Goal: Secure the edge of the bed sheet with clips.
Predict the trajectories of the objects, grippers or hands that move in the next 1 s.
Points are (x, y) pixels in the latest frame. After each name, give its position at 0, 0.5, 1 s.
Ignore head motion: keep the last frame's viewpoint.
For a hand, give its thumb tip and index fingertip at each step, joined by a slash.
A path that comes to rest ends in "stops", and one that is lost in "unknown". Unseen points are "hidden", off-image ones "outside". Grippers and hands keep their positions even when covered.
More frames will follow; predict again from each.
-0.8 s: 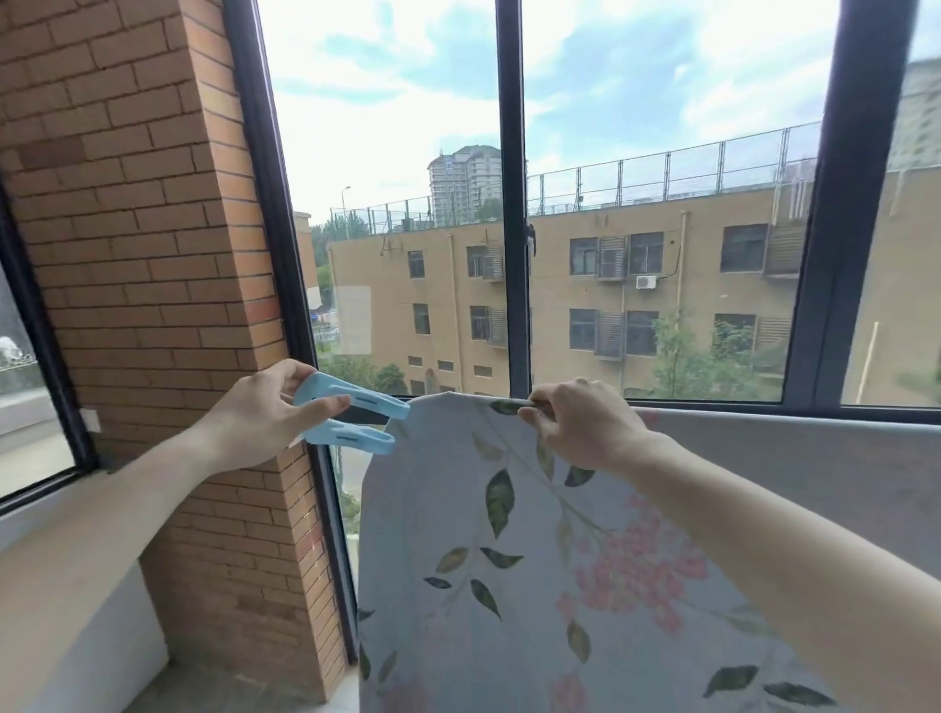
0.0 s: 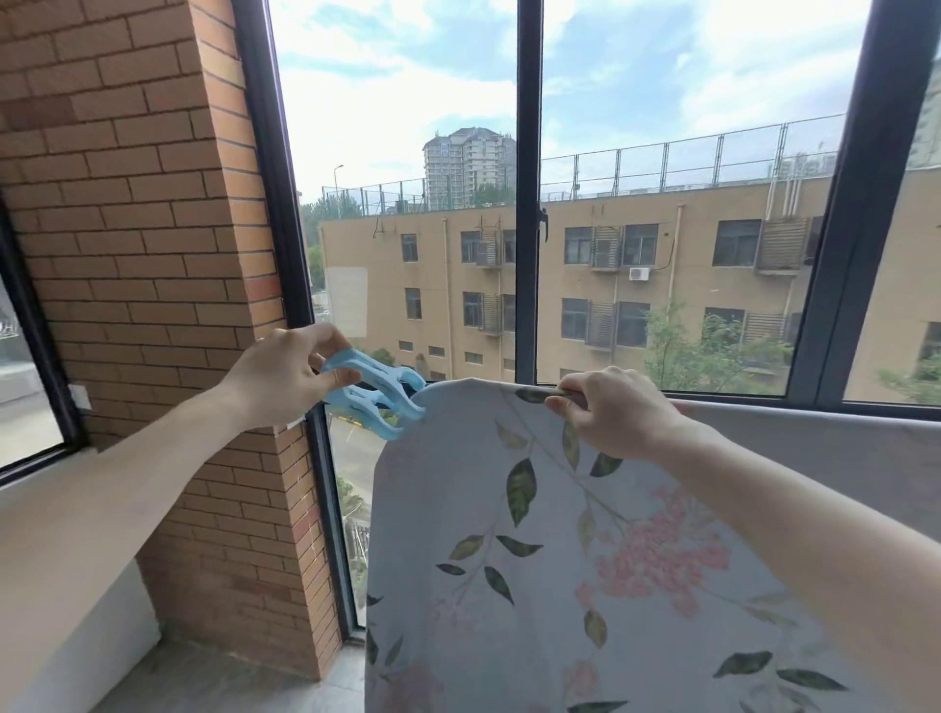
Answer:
left hand: (361, 375)/(351, 360) (377, 382)/(368, 374) (384, 396)/(381, 358)

